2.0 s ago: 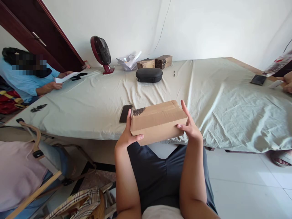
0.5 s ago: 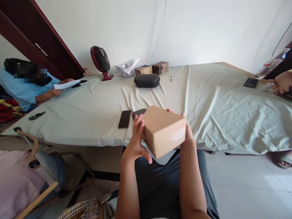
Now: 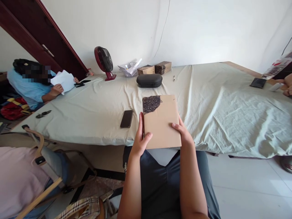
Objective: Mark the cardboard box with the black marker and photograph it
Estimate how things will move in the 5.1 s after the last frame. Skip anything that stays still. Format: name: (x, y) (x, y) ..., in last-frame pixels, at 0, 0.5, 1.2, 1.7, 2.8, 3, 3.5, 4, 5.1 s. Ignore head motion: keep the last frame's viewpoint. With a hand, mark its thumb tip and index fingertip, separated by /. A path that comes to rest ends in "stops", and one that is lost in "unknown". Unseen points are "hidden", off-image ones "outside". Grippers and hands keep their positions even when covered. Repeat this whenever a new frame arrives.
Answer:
cardboard box with black scribbles: (161, 122) (163, 123) (155, 124) (152, 120) (153, 122) (153, 121) (154, 124) (154, 125) (143, 120)
black marker: hidden hidden hidden hidden (178, 124) (187, 112) (149, 97) (146, 98) (166, 116)
left hand: (151, 131)/(141, 114) (159, 131)/(149, 118) (153, 129)/(144, 120) (147, 127)/(137, 114) (148, 130)/(138, 115) (148, 131)/(138, 115) (150, 132)/(138, 115) (150, 132)/(138, 115) (138, 129)/(135, 121)
right hand: (171, 123)/(170, 110) (169, 137)/(167, 118) (163, 128)/(162, 117) (165, 112)/(166, 109) (171, 117)/(169, 110) (179, 109)/(175, 109) (136, 97)/(138, 101) (138, 106)/(144, 104) (171, 120)/(169, 118)

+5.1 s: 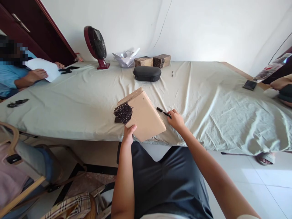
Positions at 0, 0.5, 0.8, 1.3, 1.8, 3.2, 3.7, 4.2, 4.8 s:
cardboard box with black scribbles: (141, 115) (139, 116) (140, 117) (152, 119) (152, 118) (150, 105) (150, 108) (151, 108) (152, 107)
black marker: (164, 113) (159, 110) (161, 110) (166, 110) (172, 109) stops
black smartphone: (118, 120) (118, 120) (118, 120) (118, 120) (118, 120) (118, 120) (118, 120) (118, 120) (123, 111)
left hand: (135, 125)/(131, 116) (133, 126)/(131, 119) (134, 127)/(133, 121) (146, 131)/(144, 124) (148, 129)/(145, 121) unknown
right hand: (169, 117)/(167, 115) (163, 112)/(161, 109) (159, 109)/(159, 108) (163, 105)/(165, 109) (157, 108)/(159, 111) (158, 115)/(159, 102) (155, 119)/(156, 105) (155, 121)/(161, 105) (159, 119)/(161, 105)

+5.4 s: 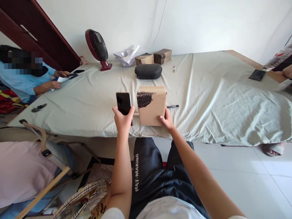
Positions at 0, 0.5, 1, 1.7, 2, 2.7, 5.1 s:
cardboard box with black scribbles: (152, 106) (156, 106) (157, 107) (153, 106) (151, 107) (151, 106) (157, 112)
black smartphone: (124, 105) (138, 104) (141, 104) (127, 110) (125, 112) stops
left hand: (133, 107)/(122, 108) (149, 106)/(134, 106) (149, 106)/(137, 105) (132, 110)/(125, 108) (136, 104)/(133, 97) (135, 112)/(132, 105) (139, 117)/(140, 114)
right hand: (160, 117)/(161, 104) (160, 116)/(162, 104) (160, 116)/(162, 104) (161, 115)/(162, 103) (162, 115)/(160, 104) (166, 115)/(164, 103) unknown

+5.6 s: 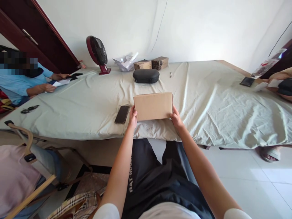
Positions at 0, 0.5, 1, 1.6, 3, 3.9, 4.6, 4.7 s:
cardboard box with black scribbles: (153, 106) (154, 107) (160, 113) (154, 112) (152, 114) (154, 110) (150, 110) (153, 111)
left hand: (136, 110)/(137, 105) (138, 113)/(137, 105) (143, 125)/(140, 104) (134, 117)/(134, 104) (143, 106)/(143, 105) (151, 109)/(142, 108) (144, 117)/(141, 110) (145, 121)/(142, 113)

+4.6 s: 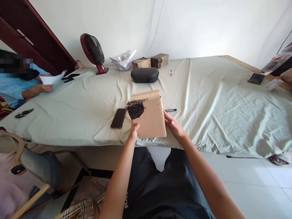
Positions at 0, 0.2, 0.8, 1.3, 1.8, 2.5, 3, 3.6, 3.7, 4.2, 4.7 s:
cardboard box with black scribbles: (148, 114) (152, 116) (151, 115) (152, 114) (152, 115) (141, 110) stops
black marker: (171, 110) (171, 110) (177, 105) (184, 99) (150, 86) (173, 99) (171, 112) (173, 112) (167, 107) (171, 110) (174, 113)
left hand: (141, 123)/(138, 114) (142, 127)/(140, 117) (142, 126)/(140, 115) (142, 126)/(139, 113) (142, 127)/(137, 113) (136, 124)/(129, 113) stops
right hand: (169, 122)/(162, 111) (167, 114)/(163, 109) (164, 113)/(163, 113) (179, 95)/(174, 94) (137, 89)/(141, 90) (172, 95)/(171, 93) (173, 113)/(170, 112) (161, 110)/(159, 109) (164, 107)/(161, 106) (165, 110)/(165, 112) unknown

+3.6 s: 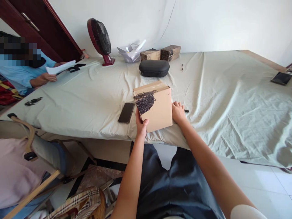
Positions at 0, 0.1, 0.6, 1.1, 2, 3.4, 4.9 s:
cardboard box with black scribbles: (154, 107) (154, 106) (154, 106) (153, 106) (155, 103) (160, 103) (156, 104)
black marker: (184, 110) (178, 104) (182, 107) (187, 111) stops
black smartphone: (126, 113) (126, 113) (126, 113) (126, 113) (120, 109) (144, 102) (123, 113)
left hand: (147, 119)/(138, 106) (147, 120)/(138, 106) (148, 119)/(139, 106) (148, 119)/(138, 106) (127, 111)/(118, 111) (152, 107)/(134, 101) (144, 115)/(138, 102)
right hand: (171, 107)/(168, 105) (175, 104)/(172, 102) (177, 107)/(176, 110) unknown

